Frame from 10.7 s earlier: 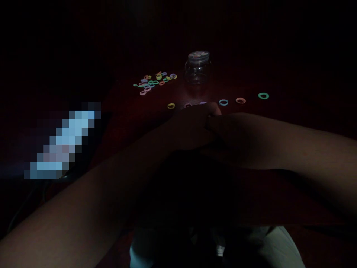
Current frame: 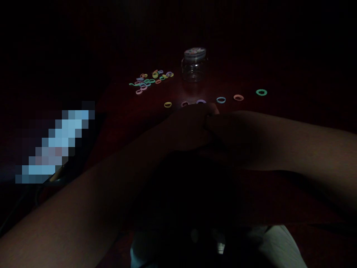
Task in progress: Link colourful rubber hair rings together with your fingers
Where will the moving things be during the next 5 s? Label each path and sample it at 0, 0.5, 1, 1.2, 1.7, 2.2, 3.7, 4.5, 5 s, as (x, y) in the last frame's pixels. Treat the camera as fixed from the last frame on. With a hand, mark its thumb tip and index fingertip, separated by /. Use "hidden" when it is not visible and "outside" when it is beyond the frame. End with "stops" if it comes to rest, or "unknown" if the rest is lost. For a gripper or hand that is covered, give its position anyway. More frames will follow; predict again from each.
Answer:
right hand: (205, 152)/(202, 137) (204, 150)/(204, 135) (205, 151)/(202, 136) (204, 151)/(203, 137) (204, 150)/(204, 136) (205, 151)/(203, 137) (204, 150)/(205, 138) (203, 150)/(203, 138) (206, 138)/(204, 137)

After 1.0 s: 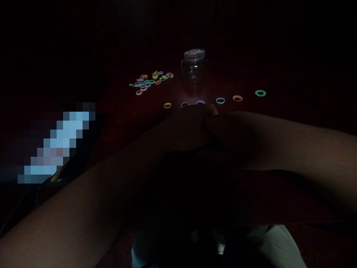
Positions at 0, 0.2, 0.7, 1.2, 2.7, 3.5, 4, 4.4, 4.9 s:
right hand: (204, 151)/(202, 136) (203, 151)/(202, 137) (203, 151)/(204, 137) (204, 151)/(202, 138) (203, 150)/(204, 138) (202, 151)/(202, 139) (206, 138)/(203, 137) (208, 140)/(204, 135) (216, 143)/(211, 140)

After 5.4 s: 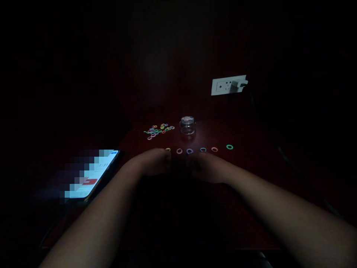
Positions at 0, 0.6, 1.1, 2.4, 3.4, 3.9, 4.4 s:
yellow rubber hair ring: hidden (188, 161) (191, 172) (190, 182) (188, 196) stops
left hand: (168, 168)/(169, 168) (190, 166)/(187, 168) (189, 176)/(187, 177) (187, 183)/(186, 184) (188, 187)/(190, 194) (192, 189)/(193, 183) (182, 195)/(184, 202)
right hand: (196, 173)/(189, 170) (188, 162)/(190, 160) (190, 175)/(193, 173) (192, 185)/(194, 186) (184, 202)/(193, 211) (179, 196)/(177, 189) (190, 203)/(196, 199)

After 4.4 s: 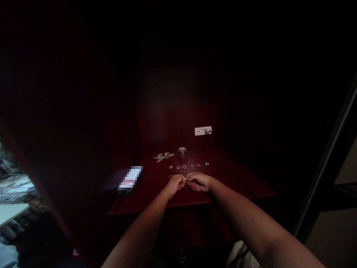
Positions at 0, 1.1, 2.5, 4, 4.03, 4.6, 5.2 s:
yellow rubber hair ring: (186, 179) (181, 164) stops
left hand: (183, 180)/(184, 184) (181, 165)/(182, 167) stops
right hand: (187, 181)/(189, 181) (182, 163)/(183, 164) (182, 165)/(184, 165) (183, 167)/(184, 166) stops

